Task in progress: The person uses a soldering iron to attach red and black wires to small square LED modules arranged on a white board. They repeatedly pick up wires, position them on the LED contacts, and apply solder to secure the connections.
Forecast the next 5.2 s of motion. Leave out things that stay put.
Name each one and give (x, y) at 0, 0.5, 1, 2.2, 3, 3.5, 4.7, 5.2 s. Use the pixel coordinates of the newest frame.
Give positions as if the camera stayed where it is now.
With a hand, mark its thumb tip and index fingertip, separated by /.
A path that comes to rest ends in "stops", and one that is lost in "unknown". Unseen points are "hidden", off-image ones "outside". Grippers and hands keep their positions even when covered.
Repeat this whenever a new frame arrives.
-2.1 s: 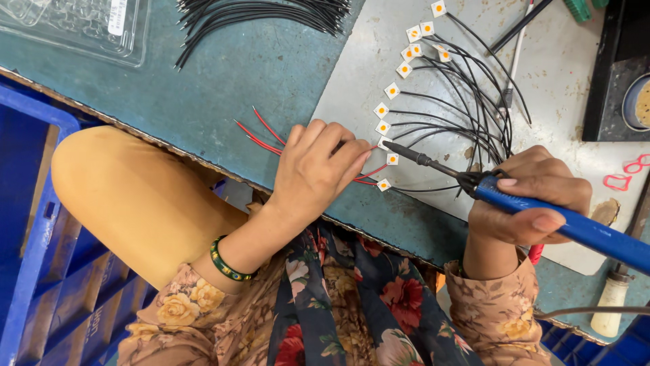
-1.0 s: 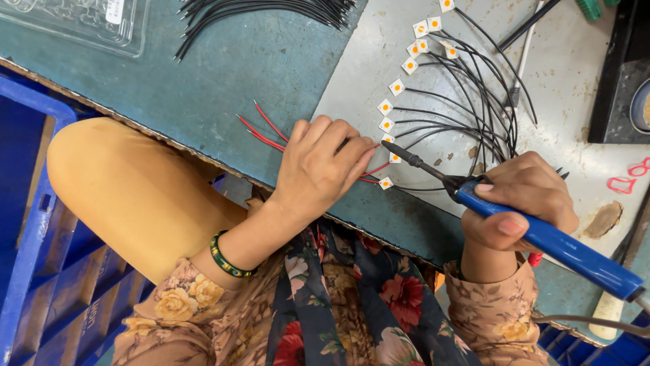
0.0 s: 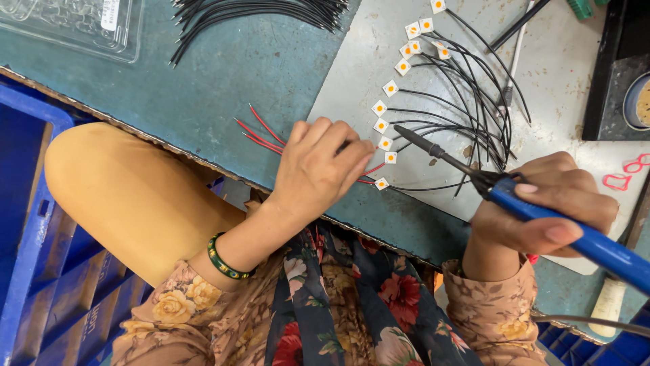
blue soldering iron: (533, 211) (567, 207) (580, 205) (544, 208) (507, 216) (505, 213) (510, 215) (495, 213)
red wire: (278, 139) (352, 184) stops
red wire: hidden hidden hidden (309, 120) (309, 145) stops
left hand: (370, 158)/(368, 152) (360, 39)/(364, 23) unknown
right hand: (568, 218)/(548, 191) (608, 227)/(583, 187) (608, 220)/(582, 177) (586, 224)/(567, 194) (522, 228)/(514, 194) (525, 224)/(515, 192) (533, 234)/(524, 197) (506, 223)/(500, 193)

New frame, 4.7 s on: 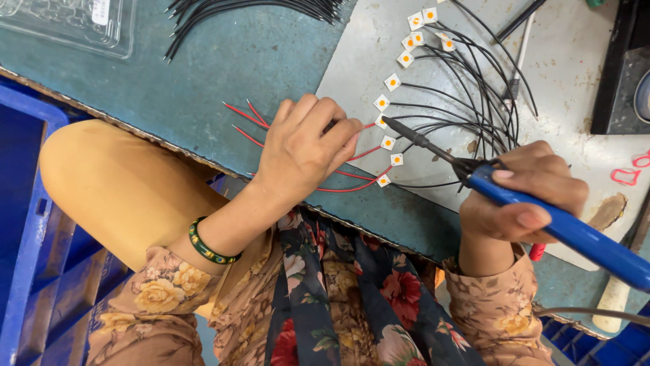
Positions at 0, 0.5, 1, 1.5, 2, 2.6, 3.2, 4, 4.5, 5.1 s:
blue soldering iron: (513, 198) (496, 197) (474, 206) (547, 191) (592, 180) outside (560, 179) (524, 181) (519, 180) (517, 182)
red wire: (303, 132) (300, 133) (298, 135) (299, 135) (342, 161) stops
red wire: hidden hidden hidden hidden hidden hidden (308, 110) (291, 101) (287, 102) (286, 104)
square LED module with black lead: (382, 121) (382, 121) (382, 121) (380, 124) (401, 138) stops
left hand: (352, 136)/(355, 128) (352, 136)/(354, 128) (352, 138)/(351, 131) (352, 139)/(353, 132) (369, 128)/(368, 114) (407, 6)/outside (374, 118)/(371, 110) stops
right hand: (537, 217)/(528, 180) (508, 206)/(502, 176) (473, 197)/(475, 182) (598, 192)/(568, 179) outside/(616, 164) outside (596, 187)/(569, 154) (552, 191)/(537, 157) (541, 188)/(527, 154) (542, 187)/(529, 159)

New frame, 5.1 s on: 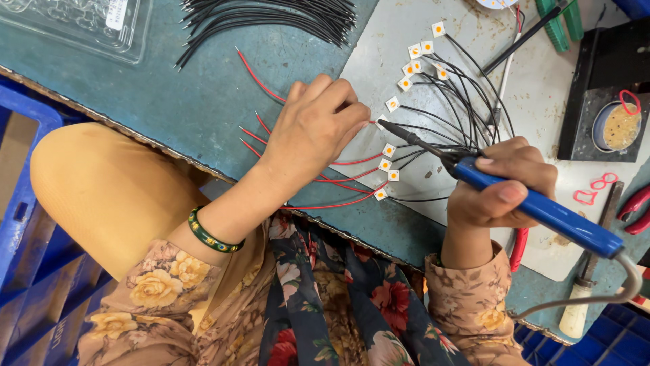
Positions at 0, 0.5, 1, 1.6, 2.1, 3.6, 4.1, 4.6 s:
blue soldering iron: (496, 186) (491, 186) (465, 190) (538, 187) (573, 165) (617, 158) (585, 183) (543, 186)
red wire: (297, 107) (295, 107) (294, 105) (296, 108) (314, 139) (340, 148) stops
red wire: hidden hidden hidden hidden hidden outside (337, 81) (319, 72)
square LED module with black lead: (382, 122) (382, 122) (382, 122) (381, 122) (394, 149) (400, 151) stops
left hand: (366, 126)/(363, 120) (364, 126)/(360, 121) (364, 125)/(360, 119) (365, 127)/(360, 122) (375, 152)/(376, 145) outside (395, 108)/(393, 97) (385, 95)/(387, 84)
right hand: (518, 188)/(504, 168) (509, 186)/(495, 168) (469, 178)/(470, 171) (580, 185)/(552, 171) (607, 177)/(584, 141) outside/(608, 136) (629, 192)/(585, 153) (573, 185)/(551, 163)

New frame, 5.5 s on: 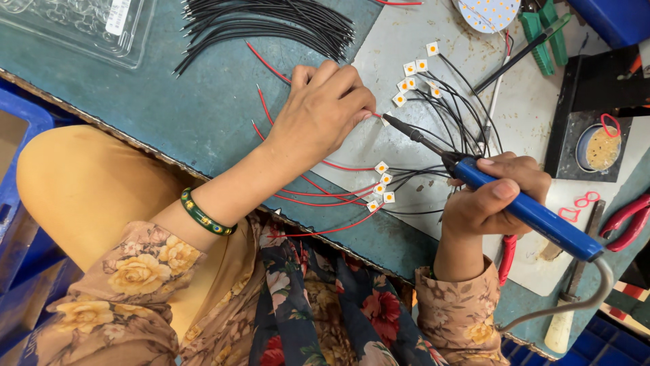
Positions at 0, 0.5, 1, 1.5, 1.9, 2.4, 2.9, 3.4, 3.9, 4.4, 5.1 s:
blue soldering iron: (491, 186) (491, 186) (484, 190) (506, 199) (495, 189) (493, 188) (488, 189) (499, 191) (489, 188) (515, 193) (569, 172)
red wire: (305, 94) (302, 95) (303, 92) (302, 95) (304, 94) (303, 93) (303, 93) (301, 92) (302, 91) (302, 92) (321, 96)
square LED module with black lead: (387, 119) (387, 119) (387, 119) (387, 119) (387, 119) (387, 119) (387, 119) (387, 119) (387, 119) (389, 119) (393, 134)
right hand: (510, 183)/(499, 171) (511, 183)/(500, 172) (504, 184)/(496, 175) (535, 196)/(520, 186) (520, 185)/(505, 176) (517, 183)/(503, 175) (508, 184)/(499, 175) (524, 186)/(510, 177) (511, 183)/(498, 174) (547, 192)/(528, 177) (621, 188)/(577, 157)

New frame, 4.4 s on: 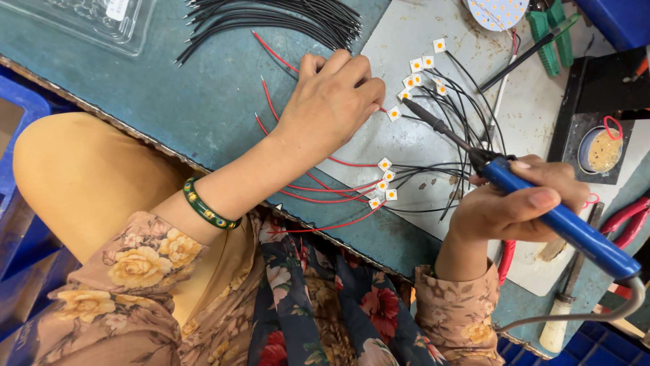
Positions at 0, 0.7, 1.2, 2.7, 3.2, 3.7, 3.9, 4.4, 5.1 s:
blue soldering iron: (521, 191) (577, 172) (605, 179) (631, 165) (632, 168) (624, 169) (626, 170) (630, 169) (578, 181)
red wire: (310, 81) (330, 86) (364, 152) (405, 171) (405, 171) (405, 171) (405, 171) (405, 171) hidden
red wire: hidden hidden hidden hidden hidden hidden hidden outside (324, 150)
square LED module with black lead: (394, 113) (398, 128) (391, 160) stops
square LED module with black lead: hidden hidden hidden (404, 93) (391, 98) (376, 125) stops
square LED module with black lead: hidden hidden hidden (404, 85) (397, 85) (379, 111) stops
left hand: (377, 107)/(373, 102) (381, 126)/(378, 117) (393, 133)/(398, 116) (424, 102)/(424, 96) (416, 102)/(424, 93) (399, 104)/(400, 91) (394, 44)/(397, 27) outside (389, 166)/(396, 159)
right hand: (554, 192)/(534, 175) (631, 190)/(585, 157) outside/(601, 167) outside/(630, 151) outside/(630, 156) outside/(624, 157) outside/(620, 159) outside/(627, 158) (632, 204)/(584, 164)

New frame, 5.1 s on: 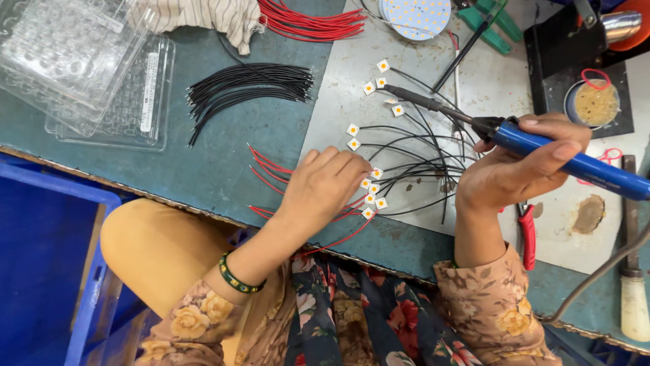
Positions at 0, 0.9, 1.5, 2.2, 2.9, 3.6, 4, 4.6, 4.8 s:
blue soldering iron: (528, 144) (454, 185) (441, 184) (438, 184) (408, 205) (478, 179) (501, 168) (529, 159) (531, 160)
red wire: (305, 177) (276, 173) (274, 173) (275, 175) (274, 175) (277, 179) (313, 192) stops
square LED module with black lead: (353, 144) (353, 144) (353, 144) (353, 144) (353, 144) (349, 161) (365, 171) stops
left hand: (364, 177)/(366, 169) (334, 163)/(327, 162) (334, 163)/(326, 163) (335, 165)/(327, 164) (334, 163)/(327, 164) (337, 171)/(329, 170) (328, 151)/(321, 143) (345, 23)/(342, 19) (345, 36)/(339, 32)
right hand: (573, 151)/(538, 126) (465, 186)/(462, 163) (448, 186)/(446, 165) (444, 188)/(443, 166) (401, 209)/(413, 186) (508, 183)/(492, 163) (529, 173)/(508, 153) (574, 168)/(533, 144) (574, 166)/(533, 138)

